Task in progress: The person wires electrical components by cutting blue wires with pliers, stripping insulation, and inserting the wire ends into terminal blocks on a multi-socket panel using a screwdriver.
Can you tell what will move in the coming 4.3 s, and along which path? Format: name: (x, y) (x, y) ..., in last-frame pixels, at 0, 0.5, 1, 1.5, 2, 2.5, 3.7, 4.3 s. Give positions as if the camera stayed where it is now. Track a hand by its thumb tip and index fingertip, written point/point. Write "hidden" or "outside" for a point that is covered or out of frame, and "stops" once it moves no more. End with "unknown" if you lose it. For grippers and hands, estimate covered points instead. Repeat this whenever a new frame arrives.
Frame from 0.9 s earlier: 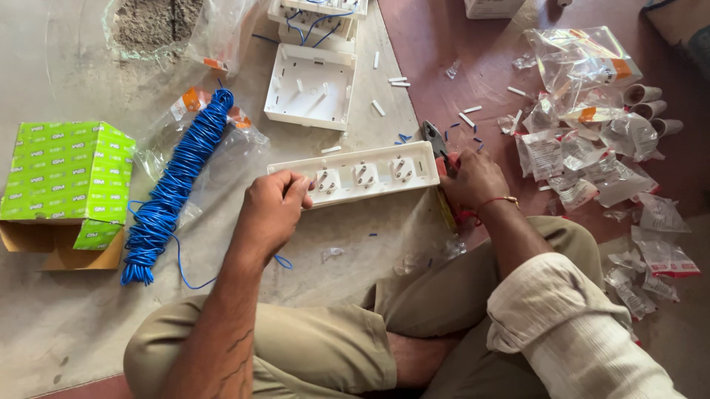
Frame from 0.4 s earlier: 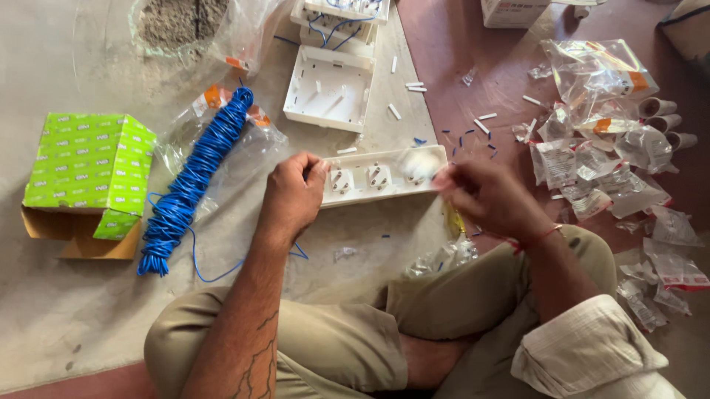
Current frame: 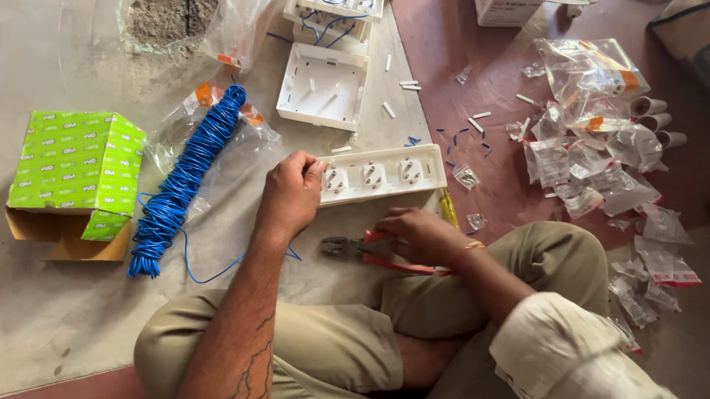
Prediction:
yellow screwdriver: (448, 207) (451, 197) (375, 192) (393, 187) (385, 205) (390, 187) (394, 173) (391, 176)
loose strand of blue wire: (292, 253) (250, 253) (257, 255) (266, 247) (302, 255) (301, 248) (300, 246) (305, 251)
left hand: (322, 160)/(317, 168) (340, 176)/(337, 182) (357, 192)/(356, 195) (371, 203)/(366, 199) (365, 200)/(363, 206) (360, 193)/(358, 195) (358, 190)/(355, 191) (367, 192)/(364, 194)
right hand: (388, 245)/(370, 237) (450, 204)/(467, 200) (372, 205)/(367, 185) (384, 212)/(376, 207) (384, 208)/(381, 200) (387, 191)/(375, 172) (378, 183)/(376, 199) (376, 190)/(376, 187)

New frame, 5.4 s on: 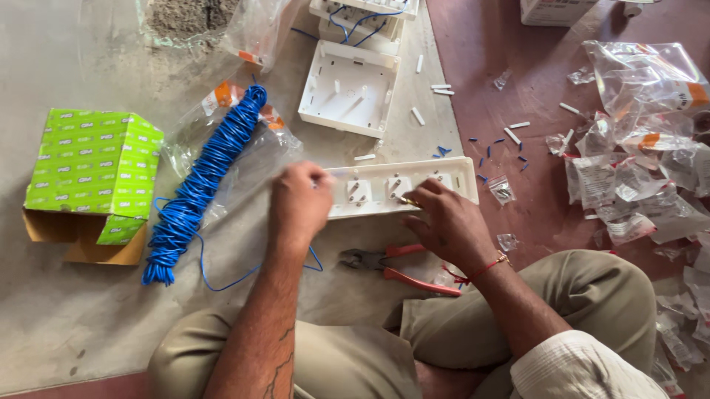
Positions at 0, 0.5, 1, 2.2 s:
yellow screwdriver: (410, 202) (437, 198) (443, 194) (350, 183)
white multi-socket panel: (386, 187) (411, 184) (408, 185) (404, 184)
loose strand of blue wire: (317, 265) (323, 271) (322, 272) (270, 267)
left hand: (326, 176)/(323, 176) (328, 175)/(327, 181) (328, 183)/(323, 185) (336, 196)/(324, 189)
right hand: (404, 220)/(407, 201) (440, 210)/(434, 204) (431, 211)/(433, 192) (348, 195)/(357, 189)

